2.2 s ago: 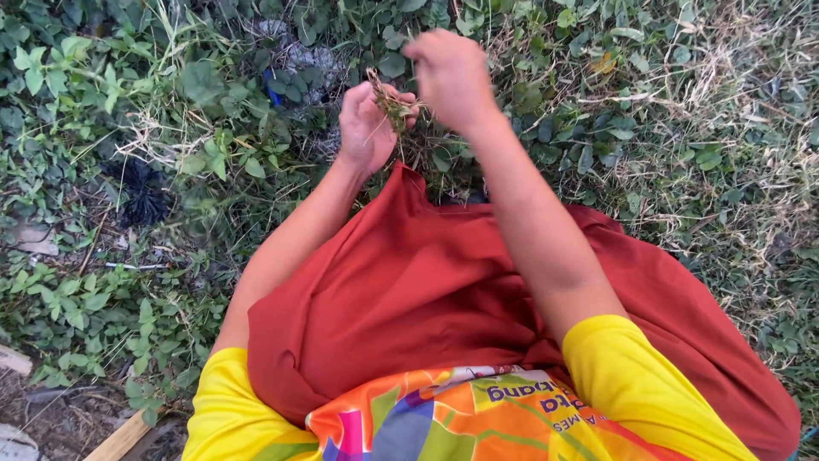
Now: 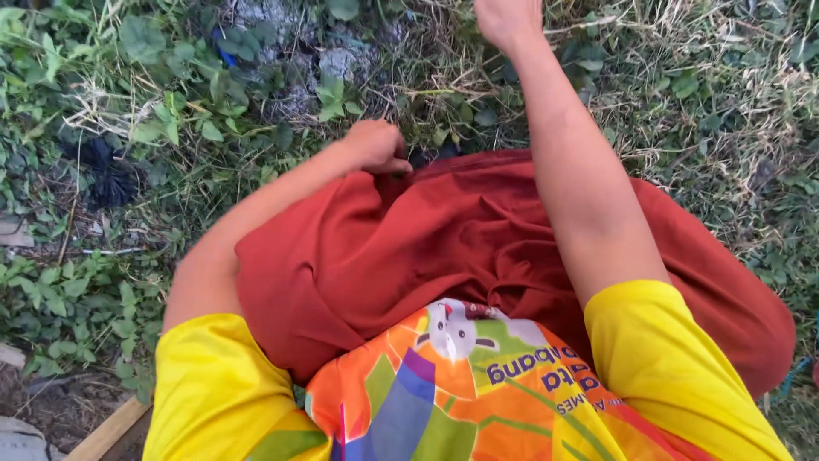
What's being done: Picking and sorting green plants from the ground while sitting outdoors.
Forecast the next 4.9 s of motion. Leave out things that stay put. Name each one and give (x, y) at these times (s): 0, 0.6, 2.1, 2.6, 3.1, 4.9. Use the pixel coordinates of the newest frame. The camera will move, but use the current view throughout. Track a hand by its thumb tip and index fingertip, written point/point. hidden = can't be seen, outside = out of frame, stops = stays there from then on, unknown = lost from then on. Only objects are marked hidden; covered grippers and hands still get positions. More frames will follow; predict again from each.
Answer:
left hand: (406, 172)/(394, 162) (428, 181)/(402, 192) (314, 129)/(313, 125) (322, 113)/(320, 106) (362, 52)/(355, 25) outside

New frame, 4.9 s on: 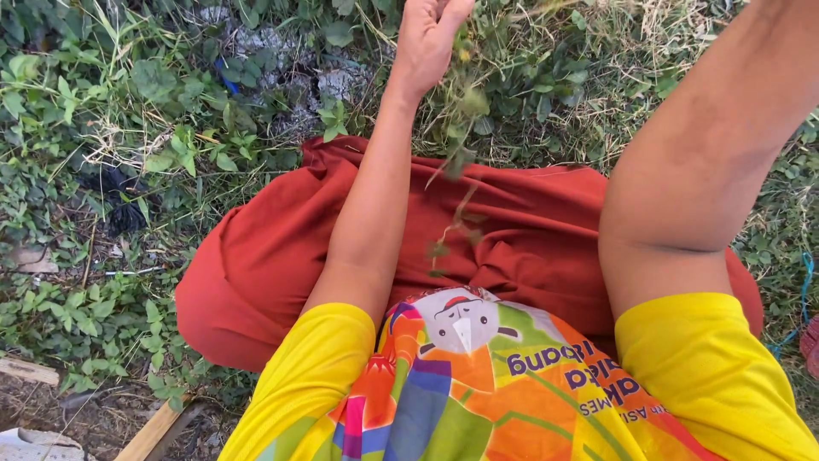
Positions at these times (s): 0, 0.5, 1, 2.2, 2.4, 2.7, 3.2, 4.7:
long dry grass stalk: hidden (388, 50) (166, 140) (84, 131) stops
leafy vine stem: hidden hidden hidden hidden hidden hidden (392, 32) (391, 54)
left hand: outside/(467, 11) outside (144, 121)/(145, 131) outside/(381, 15) (386, 18)/(374, 38) (299, 12)/(299, 29) (367, 25)/(370, 32) (414, 85)/(410, 96)

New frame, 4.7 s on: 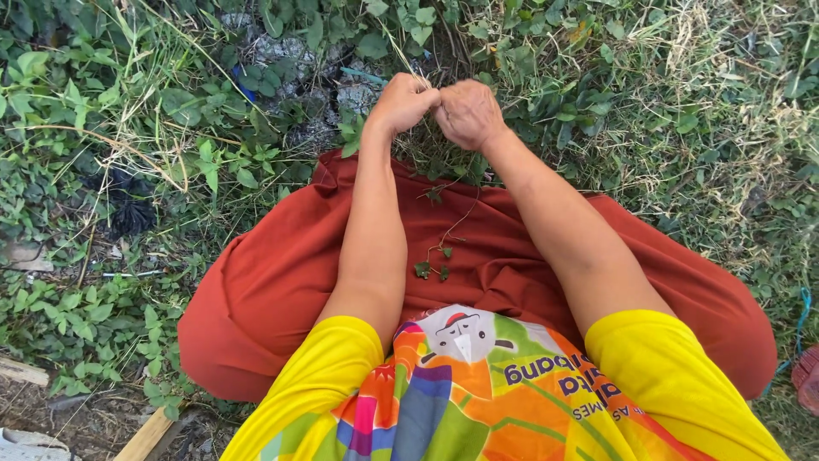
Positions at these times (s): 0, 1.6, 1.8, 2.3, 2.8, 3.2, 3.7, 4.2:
leafy vine stem: (409, 67) (461, 34) (445, 24) (430, 10) (459, 74) (359, 62) hidden hidden
small bunch of green leaves: hidden hidden hidden hidden hidden hidden (491, 15) (283, 16)
left hand: (430, 98)/(426, 108) (442, 30)/(445, 19) (433, 26)/(431, 19) (444, 56)/(434, 55) (428, 57)/(416, 54) (232, 33)/(198, 28) (475, 18)/outside (260, 10)/(268, 9)
right hand: (431, 106)/(441, 108) (468, 28)/(468, 27) (446, 47)/(435, 23) (428, 75)/(441, 52) (424, 87)/(468, 61) (434, 91)/outside outside unknown

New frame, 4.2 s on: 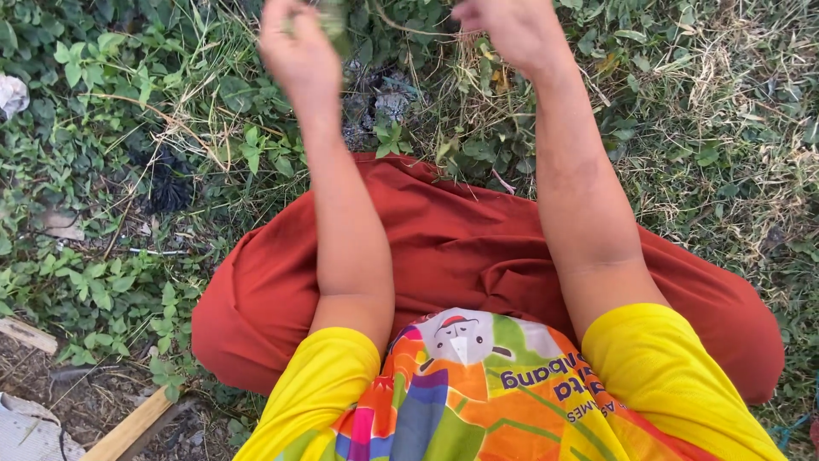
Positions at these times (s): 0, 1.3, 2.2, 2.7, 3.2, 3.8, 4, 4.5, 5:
left hand: (307, 19)/(315, 18) (330, 93)/(325, 82) (368, 95)/(376, 98) (381, 95)/(382, 97) (408, 98)/(400, 91) (292, 60)/(302, 56) (359, 65)/(362, 73) (426, 88)/(429, 99) (416, 67)/(418, 55)

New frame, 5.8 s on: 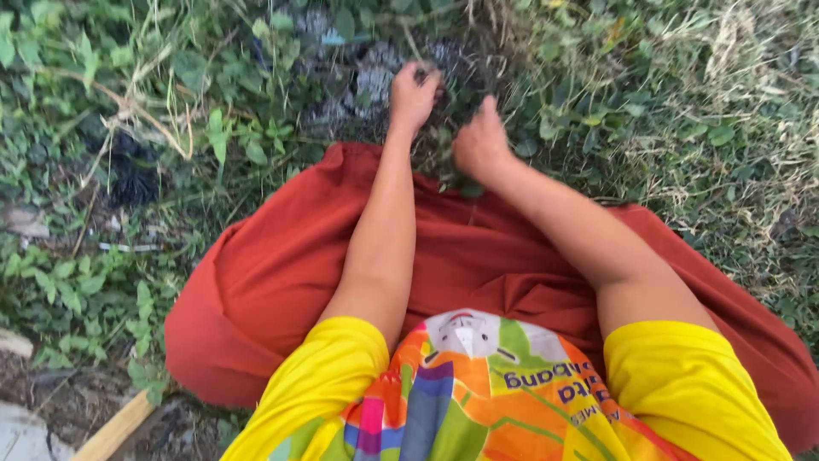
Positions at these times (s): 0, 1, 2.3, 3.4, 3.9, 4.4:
large bunch of grass and vines: (467, 147) (447, 138) (563, 72) (528, 125) (566, 131) (554, 101)
left hand: (439, 76)/(438, 73) (441, 79)/(441, 81) (468, 134)/(450, 119) (501, 156)/(503, 148) (480, 114)/(483, 103) (534, 176)/(546, 128)
right hand: (455, 149)/(470, 153) (454, 147)/(467, 149) (555, 39)/(551, 36) (513, 171)/(530, 160) (575, 145)/(595, 132) (565, 95)/(571, 74)

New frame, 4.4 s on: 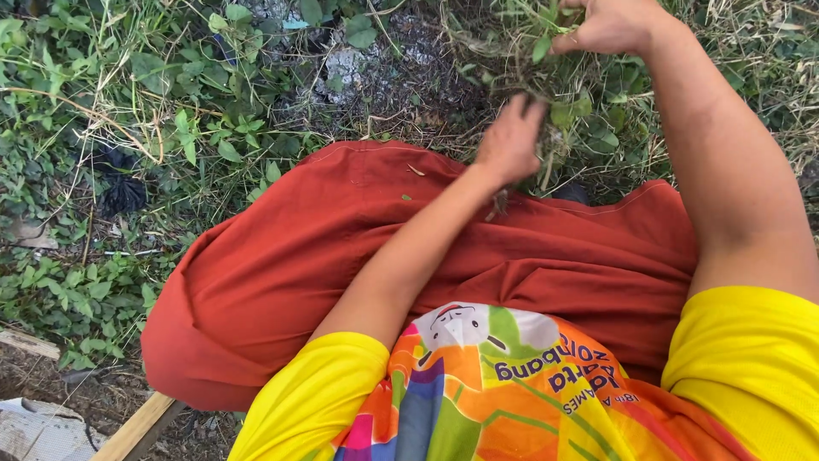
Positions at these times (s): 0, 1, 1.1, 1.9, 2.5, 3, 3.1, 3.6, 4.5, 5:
small broad-leaved plant: hidden hidden hidden (380, 145) (376, 144) (391, 93) (391, 80) (428, 90) hidden hidden
handful of leafy weeds and grass: hidden hidden hidden hidden hidden hidden hidden hidden (442, 65) (410, 50)
left hand: (530, 149)/(537, 95) (431, 166)/(439, 157) (395, 164)/(383, 155) (364, 148)/(354, 121) (373, 164)/(366, 136) (384, 96)/(375, 89) (386, 75)/(377, 66) (413, 115)/(399, 92) (400, 112)/(392, 122) (401, 33)/(398, 6)
right hand: (554, 57)/(560, 31) (438, 116)/(446, 118) (434, 121)/(439, 117) (388, 157)/(395, 142) (380, 152)/(389, 148) (386, 84)/(391, 101) (394, 66)/(394, 85) (429, 66)/(426, 74) (502, 8)/(487, 12) (400, 84)/(405, 70)

